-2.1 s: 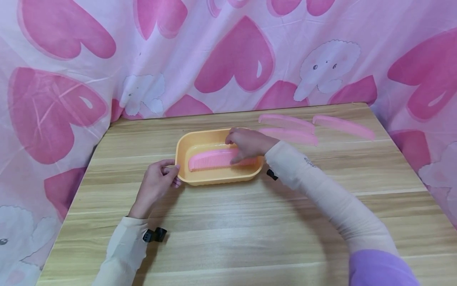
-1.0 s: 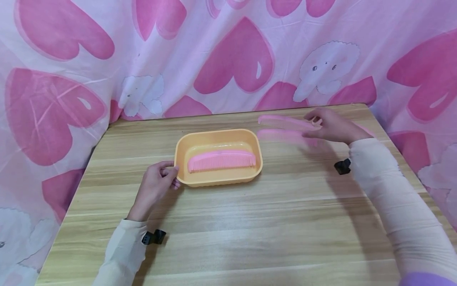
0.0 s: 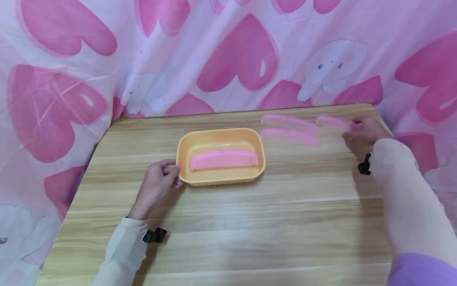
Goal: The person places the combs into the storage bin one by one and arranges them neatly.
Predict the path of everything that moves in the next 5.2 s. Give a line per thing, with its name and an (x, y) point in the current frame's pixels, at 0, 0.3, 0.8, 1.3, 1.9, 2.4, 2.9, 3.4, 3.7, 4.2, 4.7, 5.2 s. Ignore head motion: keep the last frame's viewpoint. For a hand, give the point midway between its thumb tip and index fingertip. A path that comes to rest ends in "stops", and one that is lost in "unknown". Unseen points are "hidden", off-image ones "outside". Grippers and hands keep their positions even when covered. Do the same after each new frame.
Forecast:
pink plastic comb: (347, 125) (346, 124) (346, 125) (347, 133) (351, 148) (347, 158) (320, 161) (299, 162) (298, 161) (298, 161) (300, 156) (301, 143)
right hand: (351, 128) (353, 127) (355, 128) (360, 135) (365, 150) (356, 159) (330, 163) (307, 163) (307, 163) (306, 164) (312, 158) (315, 146)

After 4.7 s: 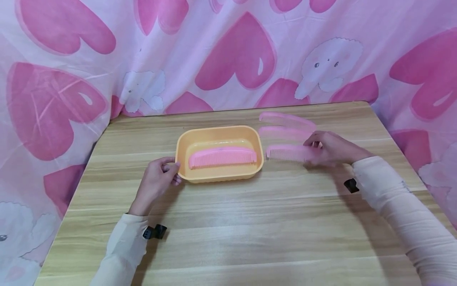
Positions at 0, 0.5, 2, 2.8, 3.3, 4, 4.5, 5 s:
pink plastic comb: (297, 153) (299, 140) (223, 145) (223, 153) stops
right hand: (309, 155) (312, 143) (230, 146) (228, 155) (232, 145) (273, 126) (289, 131) (292, 134)

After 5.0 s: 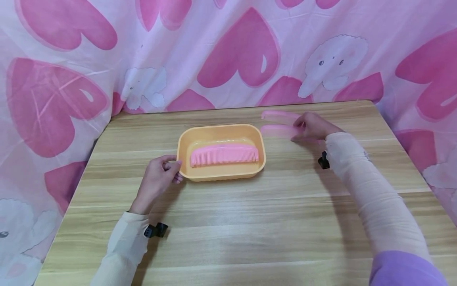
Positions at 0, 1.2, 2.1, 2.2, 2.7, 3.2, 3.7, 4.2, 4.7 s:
pink plastic comb: (290, 131) (294, 134) (274, 120) (267, 120) (236, 132) (223, 147) (224, 153) stops
right hand: (295, 133) (298, 136) (281, 122) (275, 123) (244, 134) (229, 148) (229, 154) (232, 147) (264, 127)

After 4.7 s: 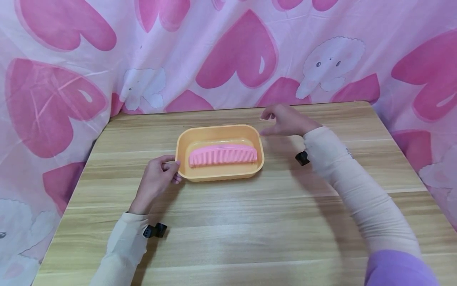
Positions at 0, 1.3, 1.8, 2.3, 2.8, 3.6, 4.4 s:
pink plastic comb: hidden (285, 118) (286, 123) (287, 127) (284, 119) (244, 123) (223, 150)
right hand: (262, 127) (292, 122) (293, 128) (293, 132) (291, 123) (254, 128) (230, 150)

